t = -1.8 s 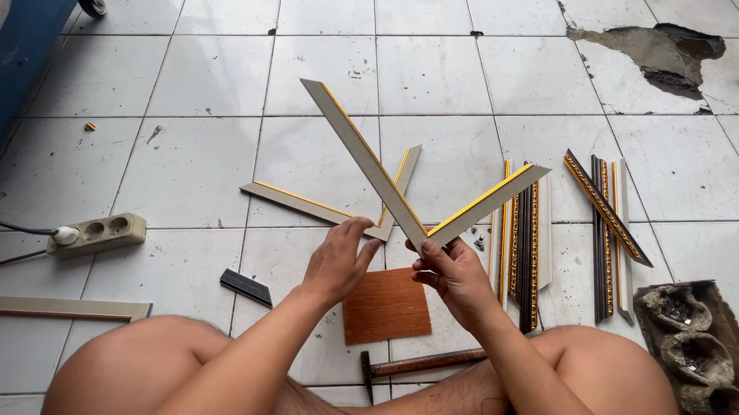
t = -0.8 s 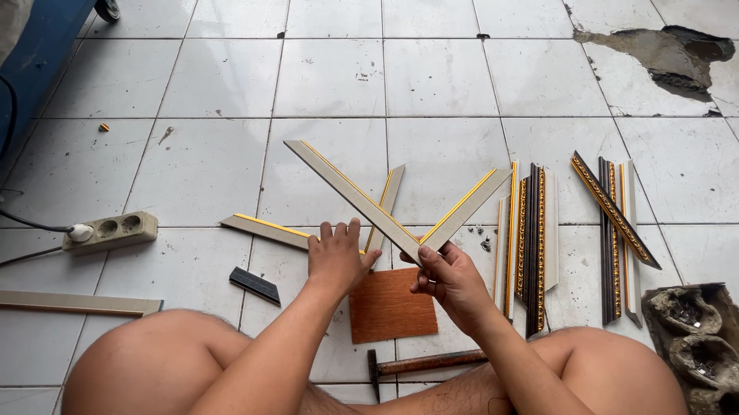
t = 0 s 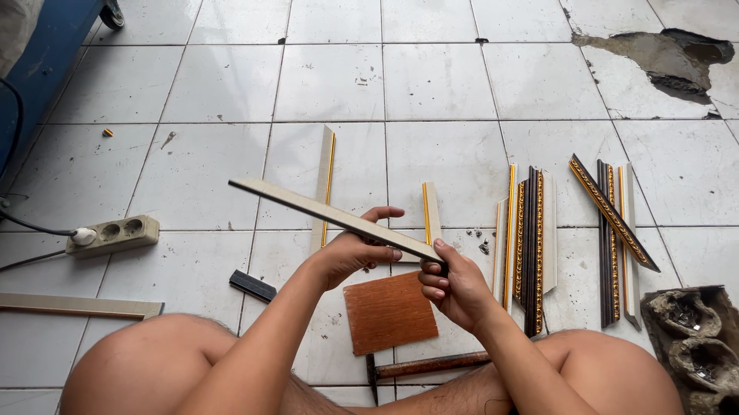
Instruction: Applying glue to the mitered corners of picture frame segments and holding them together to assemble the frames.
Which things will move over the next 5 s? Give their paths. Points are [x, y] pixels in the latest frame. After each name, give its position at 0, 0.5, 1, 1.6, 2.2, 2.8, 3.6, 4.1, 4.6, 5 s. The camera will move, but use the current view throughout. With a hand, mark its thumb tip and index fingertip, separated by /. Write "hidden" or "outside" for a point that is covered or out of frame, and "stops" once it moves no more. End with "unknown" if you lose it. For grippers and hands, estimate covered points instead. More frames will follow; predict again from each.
L-shaped beige and gold frame half: [369, 229] [407, 226] [419, 182] [417, 182] stops
L-shaped beige and gold frame half: [321, 198] [321, 198] [312, 218] [301, 218] [300, 220] [301, 219] [302, 218] [296, 223] [293, 211] [292, 213]
reddish-brown wooden board: [390, 312] [390, 312] [390, 312] [389, 315] [329, 318] [290, 339] stops
left hand: [402, 260]/[401, 215] [394, 256]/[390, 215] [367, 277]/[378, 240] [339, 259]/[348, 253] [343, 266]/[358, 253] [349, 264]/[365, 257] [361, 267]/[369, 256] [365, 274]/[364, 259] [375, 275]/[381, 259] [382, 278]/[384, 264]
right hand: [439, 239]/[437, 257] [431, 244]/[407, 270] [413, 269]/[404, 269] [425, 305]/[436, 301] [375, 336]/[368, 308] [413, 305]/[419, 293] [391, 322]/[403, 317] [392, 325]/[409, 323] [389, 329]/[404, 329] [397, 308]/[405, 314]

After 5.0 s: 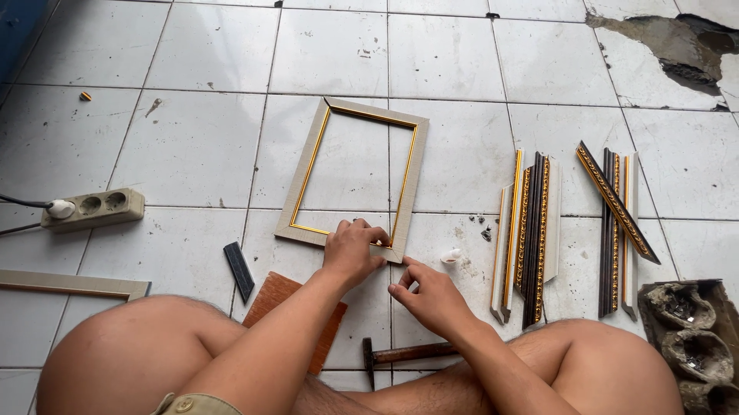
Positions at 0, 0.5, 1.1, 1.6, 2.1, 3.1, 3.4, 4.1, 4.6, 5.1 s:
small white glue bottle: [450, 258] [450, 258] [450, 258] [450, 258] [450, 258] [450, 258] [449, 253] [410, 267] stops
left hand: [380, 259]/[383, 245] [378, 258]/[382, 243] [377, 258]/[383, 243] [374, 256]/[382, 240] [374, 251]/[400, 236] [376, 253]/[400, 247] stops
right hand: [396, 290]/[404, 296] [381, 312]/[402, 317] [380, 302]/[400, 309] [380, 305]/[402, 312] [378, 306]/[400, 313] [483, 259]/[487, 244] [449, 259]/[449, 246] [404, 273]/[410, 280] [403, 279]/[411, 284] [403, 279]/[413, 283]

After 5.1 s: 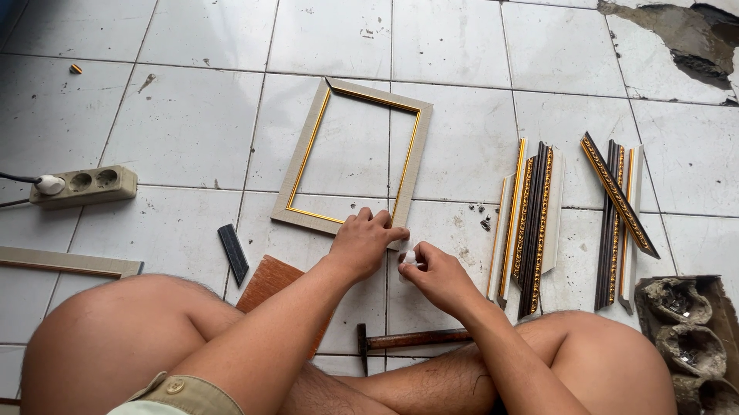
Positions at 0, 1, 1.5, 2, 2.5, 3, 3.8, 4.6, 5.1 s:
small white glue bottle: [409, 259] [414, 263] [413, 261] [414, 261] [414, 260] [415, 260] [449, 240] stops
right hand: [403, 268]/[412, 273] [408, 269]/[419, 276] [408, 267]/[417, 280] [409, 266]/[418, 280] [408, 265]/[417, 278] [407, 265]/[416, 278] [460, 250]/[449, 227] [368, 301]/[386, 304] [363, 303]/[382, 305]

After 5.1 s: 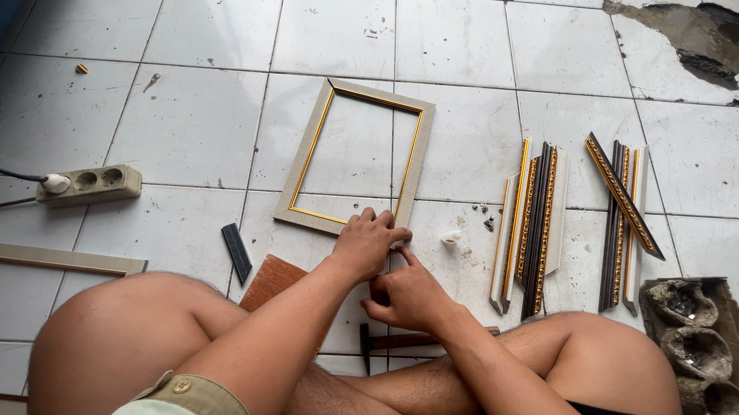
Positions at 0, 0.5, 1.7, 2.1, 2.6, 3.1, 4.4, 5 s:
L-shaped beige and gold frame half: [419, 150] [419, 150] [418, 150] [420, 150] [417, 155] [419, 154] [375, 216] [280, 218]
L-shaped beige and gold frame half: [297, 168] [296, 168] [296, 167] [298, 168] [297, 171] [296, 171] [338, 113] [358, 141]
left hand: [382, 240]/[403, 237] [383, 240]/[404, 237] [384, 240]/[404, 237] [401, 244]/[406, 234] [396, 247]/[393, 204] [393, 221]/[385, 230] [331, 223]/[338, 201] [399, 261]/[399, 229]
right hand: [367, 303]/[386, 305] [369, 308]/[386, 309] [383, 289]/[386, 292] [384, 301]/[386, 303] [381, 313]/[391, 310] [418, 278]/[427, 283] [457, 233]/[454, 222] [456, 233]/[452, 221]

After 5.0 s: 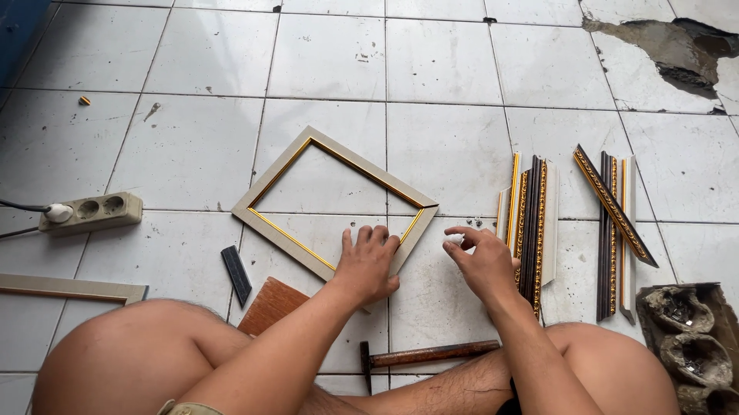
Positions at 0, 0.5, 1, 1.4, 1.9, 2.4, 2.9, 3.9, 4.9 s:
L-shaped beige and gold frame half: [275, 236] [288, 208] [288, 225] [284, 215] [284, 215] [284, 211] [282, 209] [287, 206] [288, 206]
L-shaped beige and gold frame half: [350, 158] [397, 156] [398, 171] [391, 159] [392, 159] stops
left hand: [395, 275]/[394, 242] [363, 262]/[364, 235] [384, 274]/[375, 261] [379, 261]/[380, 243] [381, 259]/[381, 246] [379, 258]/[385, 241] [380, 259]/[385, 245] [394, 252]/[410, 231] [394, 251]/[413, 232]
right hand: [449, 245]/[445, 233] [448, 243]/[446, 232] [451, 259]/[448, 238] [434, 294]/[435, 286] [412, 287]/[418, 255] [409, 286]/[411, 260] [411, 281]/[410, 259] [409, 271]/[412, 255] [411, 285]/[418, 257]

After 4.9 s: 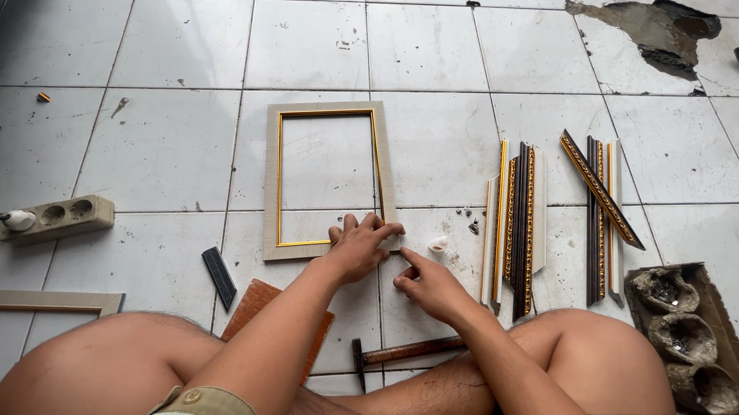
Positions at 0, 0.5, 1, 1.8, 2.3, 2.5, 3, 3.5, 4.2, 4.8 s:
small white glue bottle: [438, 244] [438, 244] [438, 244] [421, 257] [420, 258] [421, 257] [420, 257] [421, 256] [437, 239] [444, 235]
right hand: [401, 282]/[408, 253] [400, 281]/[405, 254] [447, 262]/[460, 228] [423, 265]/[422, 261] [424, 266]/[424, 261] [422, 267]/[423, 262] [422, 267]/[421, 262] [423, 266]/[421, 261] [429, 248]/[430, 243] [449, 251]/[443, 223]

